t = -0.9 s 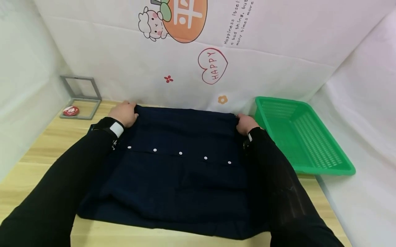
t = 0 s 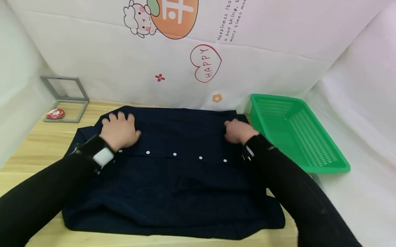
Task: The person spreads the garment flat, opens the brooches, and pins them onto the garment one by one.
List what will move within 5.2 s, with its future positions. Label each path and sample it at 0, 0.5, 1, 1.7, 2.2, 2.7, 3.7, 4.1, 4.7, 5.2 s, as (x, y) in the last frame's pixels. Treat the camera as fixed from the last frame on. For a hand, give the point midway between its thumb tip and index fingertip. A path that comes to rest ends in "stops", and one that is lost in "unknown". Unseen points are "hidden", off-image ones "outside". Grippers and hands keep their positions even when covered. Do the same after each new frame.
left hand: (139, 126) (149, 218) (161, 224) (160, 231) stops
right hand: (230, 131) (263, 196) (263, 194) (262, 195) (255, 176) (249, 173) (230, 161) (253, 170) (255, 160) (243, 154)

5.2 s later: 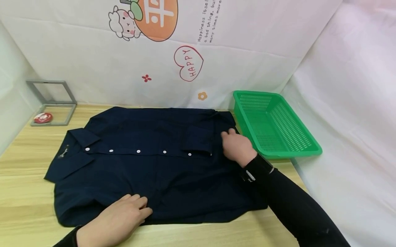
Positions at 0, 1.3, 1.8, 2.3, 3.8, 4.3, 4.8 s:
left hand: (151, 221) (102, 178) (113, 214) (113, 222) (119, 214) (121, 200) (123, 160)
right hand: (227, 146) (240, 170) (245, 205) (257, 201) (250, 198) (238, 186) (221, 158)

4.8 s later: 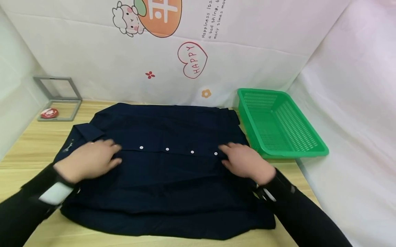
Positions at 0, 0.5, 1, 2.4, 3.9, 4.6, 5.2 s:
left hand: (125, 156) (140, 126) (137, 114) (148, 123) (131, 156) (129, 154) (128, 153)
right hand: (224, 156) (206, 129) (208, 115) (176, 122) (168, 156) (200, 158) (217, 158)

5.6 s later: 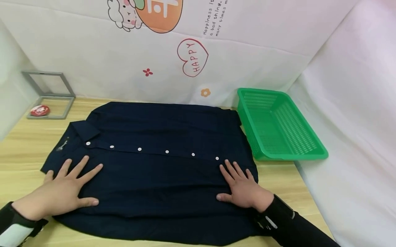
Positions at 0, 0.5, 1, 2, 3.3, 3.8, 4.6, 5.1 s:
left hand: (106, 182) (104, 193) (102, 202) (101, 202) (85, 180) (84, 150) (105, 143) (114, 120)
right hand: (222, 180) (240, 194) (246, 199) (233, 198) (228, 195) (228, 194) (226, 167) (216, 133)

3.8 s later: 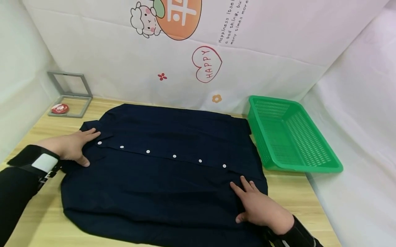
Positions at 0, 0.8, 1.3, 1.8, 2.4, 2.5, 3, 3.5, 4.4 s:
left hand: (99, 148) (119, 143) (128, 120) (135, 121) (137, 128) (137, 136) (140, 154) (137, 161) (121, 195)
right hand: (236, 201) (235, 173) (227, 139) (231, 128) (218, 133) (215, 141) (226, 169) (239, 174) (245, 200)

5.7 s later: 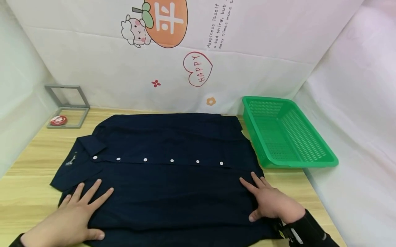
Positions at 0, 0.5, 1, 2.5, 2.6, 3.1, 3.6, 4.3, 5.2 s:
round red brooch with white back: (58, 121) (58, 121) (58, 121) hidden (61, 120) (61, 114) (97, 106) (168, 118) (192, 135)
left hand: (114, 210) (88, 191) (87, 191) unknown
right hand: (248, 198) (247, 203) (248, 210) (238, 188) (237, 189) (236, 189) (220, 178) (195, 149) (197, 138)

